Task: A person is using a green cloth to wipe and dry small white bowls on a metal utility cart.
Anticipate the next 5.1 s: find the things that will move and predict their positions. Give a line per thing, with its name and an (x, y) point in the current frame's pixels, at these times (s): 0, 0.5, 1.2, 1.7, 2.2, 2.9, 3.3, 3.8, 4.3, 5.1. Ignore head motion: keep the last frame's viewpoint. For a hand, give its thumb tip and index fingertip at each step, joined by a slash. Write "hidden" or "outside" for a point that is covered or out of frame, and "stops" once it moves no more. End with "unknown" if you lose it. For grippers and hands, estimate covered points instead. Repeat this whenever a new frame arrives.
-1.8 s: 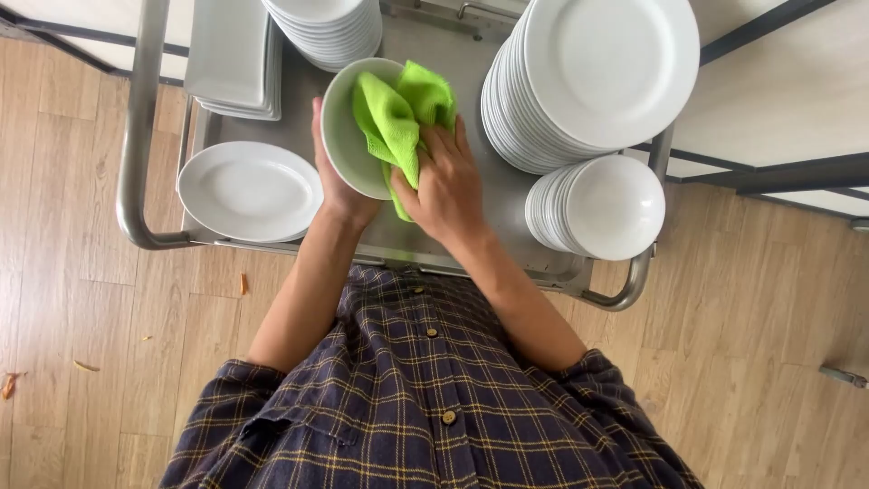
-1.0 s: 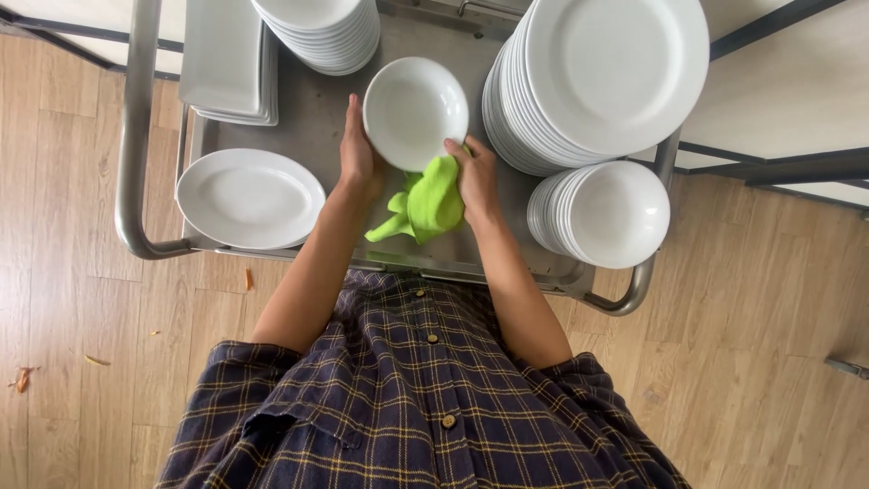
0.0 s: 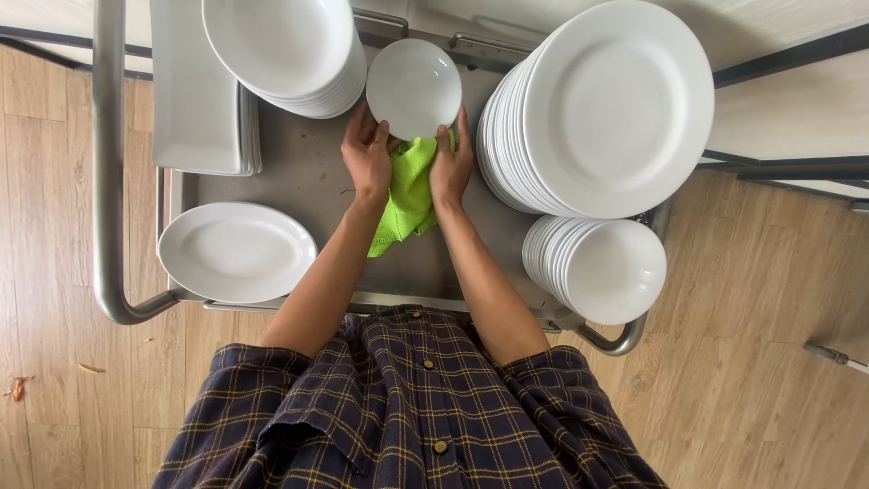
green cloth: (406, 194) (410, 195) (338, 137) (367, 242) (465, 289) (384, 287) (390, 251) (388, 238) (403, 281) (392, 210)
small white bowl: (278, 27) (278, 27) (310, 13) (370, 102) (398, 210) (409, 202) (413, 191) (408, 187) (385, 176) (382, 188)
left hand: (384, 121)/(362, 102) (346, 157)/(345, 148) (228, 34)/(196, 2) (208, 144)/(243, 113) (351, 244)/(370, 186) (357, 236)/(396, 200) (361, 239)/(412, 213) (345, 235)/(410, 221) (326, 223)/(386, 205) (319, 232)/(384, 213)
right hand: (443, 125)/(463, 104) (432, 146)/(430, 150) (327, 57)/(356, 16) (381, 175)/(402, 119) (489, 284)/(511, 241) (383, 288)/(389, 273) (377, 267)/(386, 225) (406, 256)/(376, 239) (406, 265)/(420, 223) (385, 251)/(373, 226)

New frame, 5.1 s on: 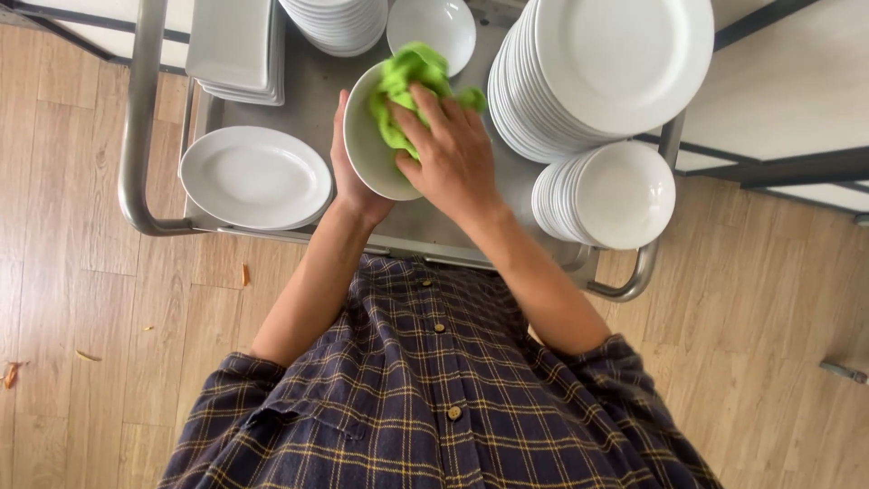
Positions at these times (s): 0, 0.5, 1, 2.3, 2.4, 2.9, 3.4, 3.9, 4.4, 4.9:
green cloth: (414, 92) (428, 133) (415, 141) (442, 200) (443, 204) (511, 135) (442, 106) (442, 78) (401, 135) (407, 134)
small white bowl: (398, 129) (393, 123) (389, 127) (425, 126) (422, 137) (398, 125) (411, 135) (415, 129) (396, 100) (392, 129)
left hand: (345, 95)/(407, 85) (345, 110)/(382, 76) (330, 86)/(387, 86) (457, 181)/(433, 100) (443, 183)/(427, 107) (356, 117)/(361, 89) (394, 138)/(393, 154) (392, 132)/(406, 134) (344, 82)/(373, 84) (367, 115)/(378, 137)
right hand: (404, 143)/(395, 104) (441, 114)/(439, 99) (416, 134)/(424, 96) (451, 99)/(425, 95) (448, 108)/(439, 106) (495, 151)/(528, 134) (442, 100)/(445, 90) (439, 108)/(461, 81) (396, 210)/(395, 176) (412, 89)/(424, 61)

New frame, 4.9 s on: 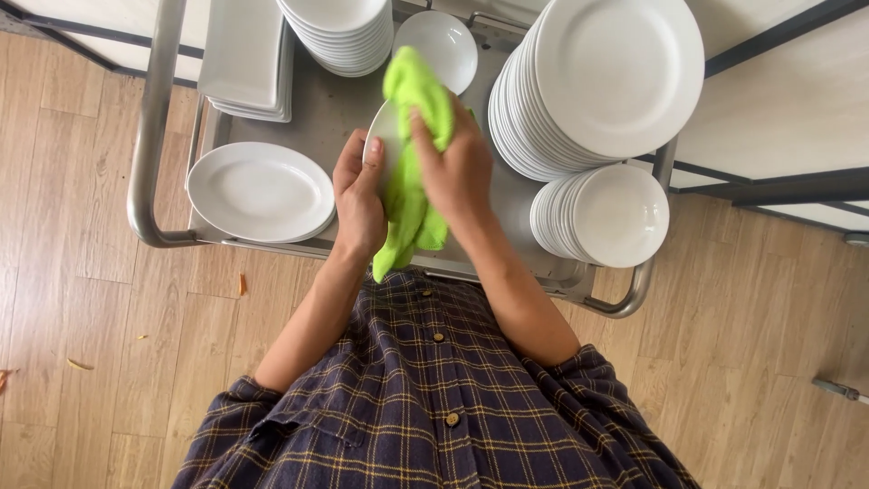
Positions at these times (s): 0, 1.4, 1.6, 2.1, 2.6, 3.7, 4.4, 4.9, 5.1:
green cloth: (413, 156) (459, 165) (444, 128) (442, 169) (419, 162) (442, 213) (427, 182) (427, 173) (426, 171)
small white bowl: (399, 152) (394, 121) (414, 142) (395, 129) (395, 132) (404, 128) (441, 71) (437, 58) (436, 54)
left hand: (376, 139)/(386, 160) (330, 105)/(348, 103) (373, 127)/(397, 126) (327, 121)/(360, 109) (337, 124)/(371, 115) (356, 138)/(369, 148) (403, 94)/(394, 73) (397, 87)/(389, 64) (398, 82)/(389, 56)
right hand: (418, 115)/(429, 88) (443, 199)/(444, 163) (392, 163)/(385, 110) (444, 155)/(445, 125) (387, 210)/(380, 151) (491, 155)/(482, 180) (465, 93)/(471, 90) (464, 79)/(478, 83) (462, 76)/(480, 73)

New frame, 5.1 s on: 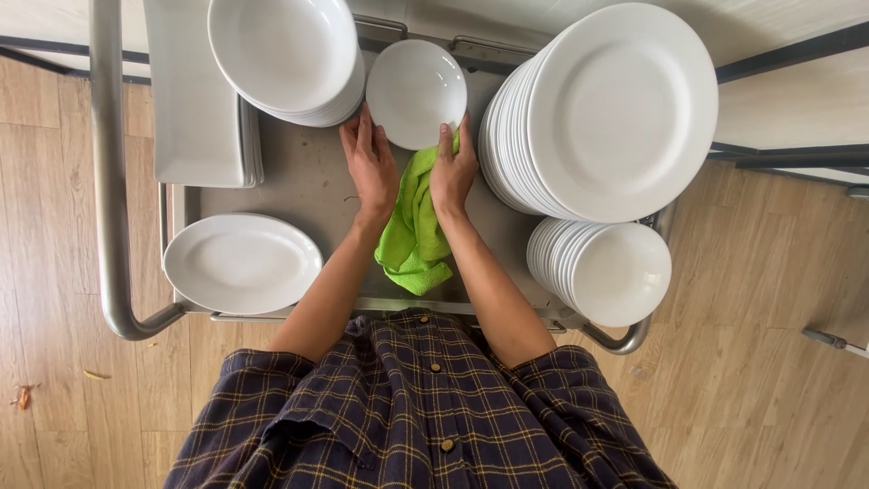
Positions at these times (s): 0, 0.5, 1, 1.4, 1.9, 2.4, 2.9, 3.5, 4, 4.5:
green cloth: (414, 225) (415, 221) (372, 171) (355, 165) (397, 257) (466, 269) (450, 281) (429, 299) (415, 234) (466, 243)
small white bowl: (282, 38) (282, 38) (282, 38) (304, 36) (374, 142) (412, 194) (422, 207) (406, 211) (411, 202) (413, 205)
left hand: (375, 130)/(363, 102) (375, 122)/(362, 112) (235, 84)/(174, 51) (234, 59)/(199, 23) (260, 154)/(325, 129) (345, 221)/(427, 198) (352, 238)/(420, 225) (333, 246)/(409, 240) (344, 230)/(413, 215) (355, 236)/(415, 224)
right hand: (446, 124)/(466, 112) (441, 119)/(465, 103) (335, 79)/(394, 28) (324, 79)/(362, 31) (399, 204)/(420, 154) (476, 285)/(482, 262) (397, 314)/(406, 286) (394, 325)/(376, 287) (413, 271)/(398, 237) (460, 262)/(469, 228)

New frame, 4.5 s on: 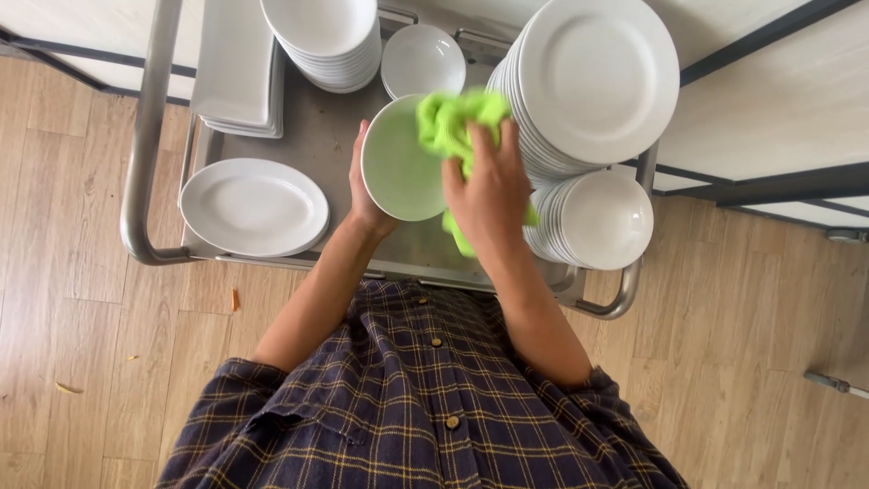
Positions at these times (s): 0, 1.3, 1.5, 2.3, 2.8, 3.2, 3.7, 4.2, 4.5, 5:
green cloth: (464, 143) (459, 145) (417, 136) (424, 174) (416, 159) (467, 117) (420, 199) (418, 192) (433, 178) (412, 178)
small white bowl: (415, 158) (405, 153) (417, 161) (401, 152) (402, 159) (393, 158) (401, 170) (405, 169) (399, 167) (396, 162)
left hand: (367, 120)/(420, 123) (353, 124)/(401, 114) (376, 128)/(421, 118) (351, 114)/(384, 140) (350, 120)/(395, 139) (340, 120)/(393, 134) (346, 126)/(401, 136) (349, 133)/(393, 148) (342, 125)/(403, 132) (338, 124)/(397, 132)
right hand: (459, 162)/(468, 128) (453, 141)/(484, 94) (384, 172)/(389, 115) (392, 216)/(364, 176) (421, 185)/(425, 173) (486, 144)/(472, 129) (418, 219)/(423, 212) (383, 206)/(367, 162) (434, 179)/(425, 148) (413, 199)/(410, 191)

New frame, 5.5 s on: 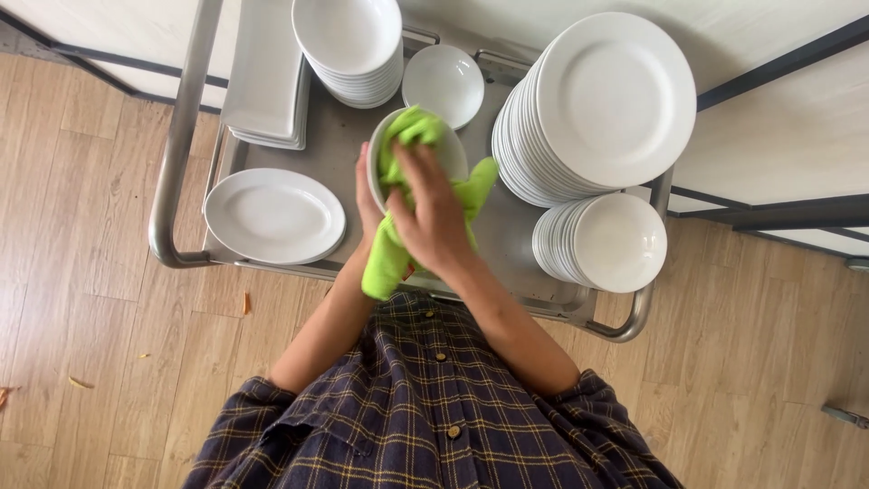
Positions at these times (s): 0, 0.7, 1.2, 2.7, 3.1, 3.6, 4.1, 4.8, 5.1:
green cloth: (414, 183) (433, 153) (445, 191) (433, 209) (448, 155) (433, 214) (437, 161) (443, 228) (452, 166)
small white bowl: (417, 168) (398, 168) (412, 167) (413, 161) (425, 155) (419, 156) (420, 154) (420, 181) (406, 156)
left hand: (364, 141)/(401, 135) (340, 146)/(380, 136) (431, 207)/(402, 129) (366, 148)/(395, 139) (345, 154)/(406, 139) (390, 142)/(402, 152) (361, 148)/(417, 136) (373, 148)/(404, 167) (349, 145)/(387, 138)
right hand: (395, 185)/(390, 142) (406, 187)/(391, 159) (509, 136)/(471, 120) (470, 128)/(458, 104) (375, 199)/(370, 168) (460, 112)/(451, 94) (391, 209)/(391, 202) (440, 130)/(431, 113) (444, 193)/(452, 153)

